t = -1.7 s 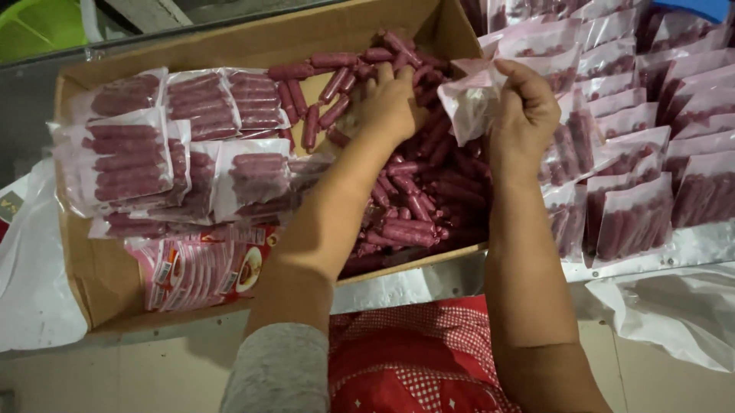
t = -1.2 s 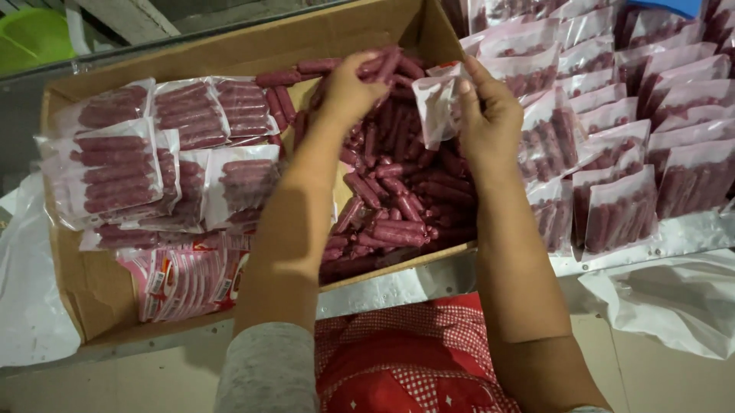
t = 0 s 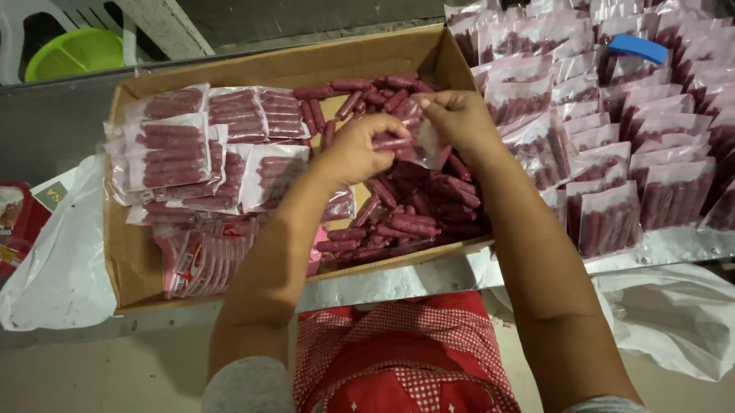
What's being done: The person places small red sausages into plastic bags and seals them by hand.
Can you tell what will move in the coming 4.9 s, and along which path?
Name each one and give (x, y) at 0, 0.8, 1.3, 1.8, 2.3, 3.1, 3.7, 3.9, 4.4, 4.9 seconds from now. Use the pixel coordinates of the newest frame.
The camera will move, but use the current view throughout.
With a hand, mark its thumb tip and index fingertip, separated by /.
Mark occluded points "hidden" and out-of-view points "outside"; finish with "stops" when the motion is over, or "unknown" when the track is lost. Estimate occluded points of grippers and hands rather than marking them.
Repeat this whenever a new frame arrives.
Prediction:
pink printed plastic bag: (421, 134) (434, 123) (450, 119) (458, 124) (442, 119) (407, 114) (409, 107) (416, 100) (412, 105) (411, 107)
handful of red sausages: (397, 131) (431, 125) (447, 124) (453, 121) hidden hidden hidden hidden hidden hidden
few red sausages: hidden hidden hidden (390, 105) (429, 99) hidden hidden hidden hidden hidden
left hand: (386, 167)/(403, 145) (417, 123)/(415, 95) (396, 155)/(385, 129) (381, 127)/(378, 123) (429, 131)/(427, 123) (406, 132)/(412, 129) (395, 95)/(401, 77) (397, 141)/(400, 95) (389, 137)/(386, 101) (397, 148)/(392, 113)
right hand: (423, 102)/(415, 110) (455, 94)/(443, 93) (472, 91)/(464, 90) (480, 87)/(465, 83) (452, 86)/(439, 86) (417, 104)/(410, 95) (426, 123)/(410, 107) (431, 108)/(428, 105) (440, 90)/(416, 98) (430, 118)/(421, 110)

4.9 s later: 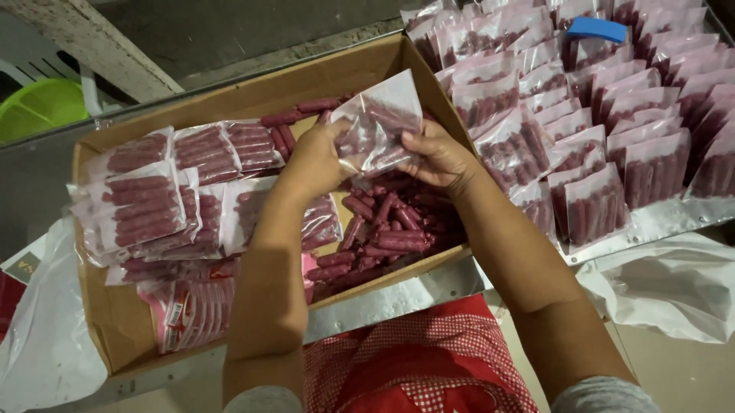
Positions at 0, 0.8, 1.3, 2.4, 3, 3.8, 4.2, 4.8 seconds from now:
pink printed plastic bag: (377, 124) (375, 130) (383, 125) (419, 107) (402, 111) (395, 116) (395, 119) (369, 120)
left hand: (368, 168)/(359, 133) (360, 150)/(353, 105) (373, 145)/(358, 116) (363, 144)/(369, 119) (361, 142)/(359, 127) (351, 119)/(323, 83) (374, 132)/(367, 127) (342, 105)/(347, 105)
right hand: (398, 133)/(389, 124) (407, 112)/(383, 125) (391, 130)/(377, 128) (401, 130)/(387, 111) (398, 116)/(392, 103) (389, 134)/(389, 101) (406, 106)/(393, 95) (433, 100)/(388, 113)

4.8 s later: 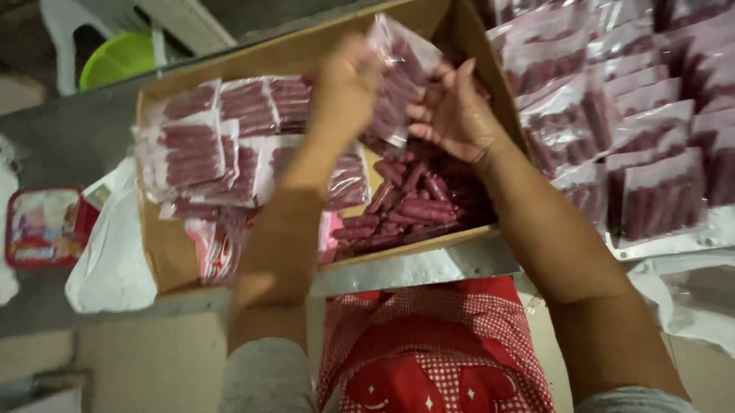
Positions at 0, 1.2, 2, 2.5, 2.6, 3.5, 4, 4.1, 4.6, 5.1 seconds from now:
pink printed plastic bag: (397, 80) (272, 161) stops
pink printed plastic bag: hidden (296, 242) (297, 242) (343, 192) (352, 186) (406, 86) (436, 83) (438, 87) (440, 75) (438, 78)
handful of red sausages: hidden hidden hidden hidden hidden (310, 101) hidden hidden hidden (366, 80)
left hand: (377, 64)/(382, 64) (225, 173)/(231, 173) (273, 232)/(276, 242) (330, 163)/(315, 186) (338, 146)/(326, 155) (419, 89)/(418, 96) (338, 83)/(317, 61) (354, 85)/(323, 62) (362, 91)/(354, 70) (373, 98)/(366, 84)
right hand: (475, 61)/(426, 76) (449, 64)/(435, 74) (399, 120)/(396, 110) (359, 180)/(350, 184) (366, 170)/(361, 171) (450, 99)/(451, 114) (466, 69)/(459, 57) (462, 66)/(461, 57) (473, 57)/(465, 47) (466, 61)/(461, 46)

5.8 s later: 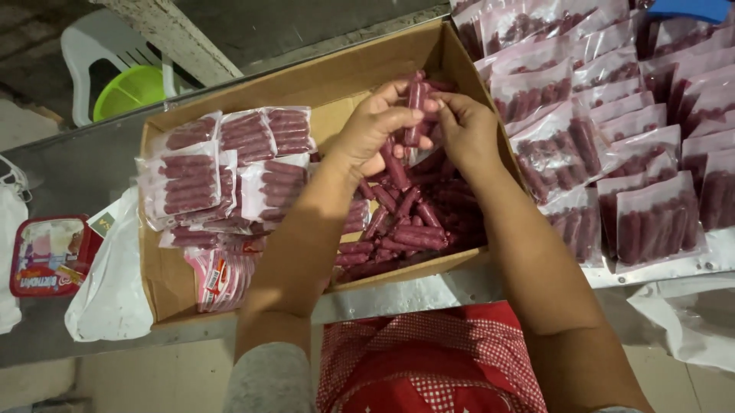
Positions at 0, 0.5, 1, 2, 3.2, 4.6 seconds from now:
pink printed plastic bag: (432, 120) (423, 137) (418, 131) (424, 138) (399, 128) (420, 107)
handful of red sausages: (413, 110) (427, 138) hidden hidden hidden hidden
few red sausages: hidden hidden (409, 86) (418, 123) hidden hidden
left hand: (422, 117)/(427, 88) (421, 122)/(422, 110) (397, 63)/(400, 58) (423, 139)/(415, 120) (386, 168)/(393, 93) (337, 120)/(343, 100)
right hand: (439, 106)/(428, 97) (435, 102)/(426, 99) (440, 98)/(430, 103) (441, 101)/(428, 98) (411, 143)/(405, 112) (468, 84)/(419, 85)

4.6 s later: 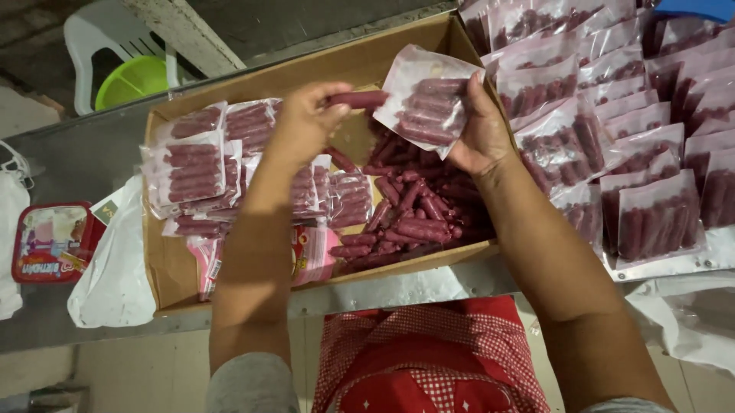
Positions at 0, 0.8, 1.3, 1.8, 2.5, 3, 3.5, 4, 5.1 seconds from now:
pink printed plastic bag: (427, 100) (431, 97) (297, 121) (235, 170) stops
pink printed plastic bag: hidden hidden (294, 254) (294, 254) (295, 253) (289, 213) (364, 144) (406, 109) (457, 96)
small red sausage: (356, 100) (445, 74) hidden hidden hidden hidden hidden hidden hidden
left hand: (344, 112)/(350, 92) (423, 87)/(376, 63) (279, 97)/(303, 99) (222, 203)/(238, 203) (260, 255)/(261, 258) (269, 181)/(253, 203) (338, 120)/(326, 139) (378, 98)/(380, 79) (327, 159)/(337, 159)
right hand: (476, 77)/(426, 78) (460, 81)/(425, 82) (446, 85)/(423, 93) (419, 106)/(415, 105) (407, 116)/(400, 116) (382, 182)/(365, 167) (393, 142)/(390, 141) (420, 105)/(427, 115) (493, 76)/(497, 68)

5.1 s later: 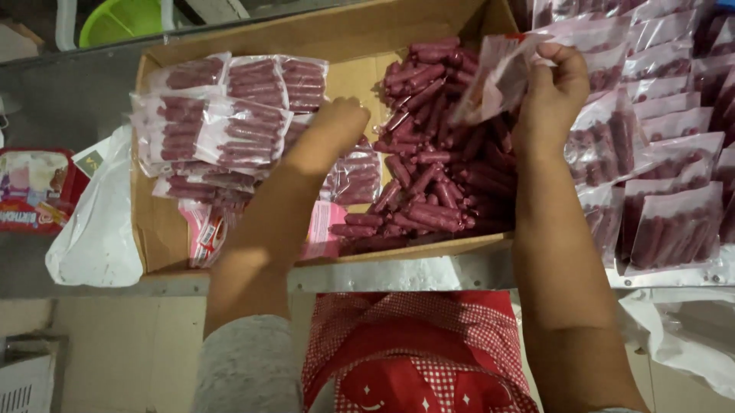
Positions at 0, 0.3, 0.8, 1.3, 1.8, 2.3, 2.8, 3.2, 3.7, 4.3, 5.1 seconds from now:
pink printed plastic bag: (494, 78) (500, 77) (499, 80) (487, 84) (462, 99) (478, 89) (497, 81) (490, 85) (458, 104) (464, 109) (488, 92)
handful of red sausages: hidden hidden (435, 72) (415, 85) (396, 97) (410, 108) (403, 104) (384, 107) (428, 104) (449, 121) (479, 92)
left hand: (340, 133)/(352, 134) (384, 106)/(379, 105) (431, 104)/(449, 61) (436, 99)/(440, 57) (404, 105)/(397, 81) (425, 129)/(414, 97) (418, 129)/(413, 87) (400, 99)/(390, 81) (453, 131)/(450, 83) (450, 111)/(454, 107) (436, 172)/(430, 132)
right hand: (538, 60)/(544, 52) (540, 52)/(543, 48) (537, 61)/(534, 49) (515, 70)/(504, 56) (485, 80)/(480, 67) (516, 70)/(510, 54) (531, 54)/(534, 48) (517, 60)/(506, 65) (470, 78)/(467, 66) (473, 79)/(464, 76) (513, 60)/(503, 57)

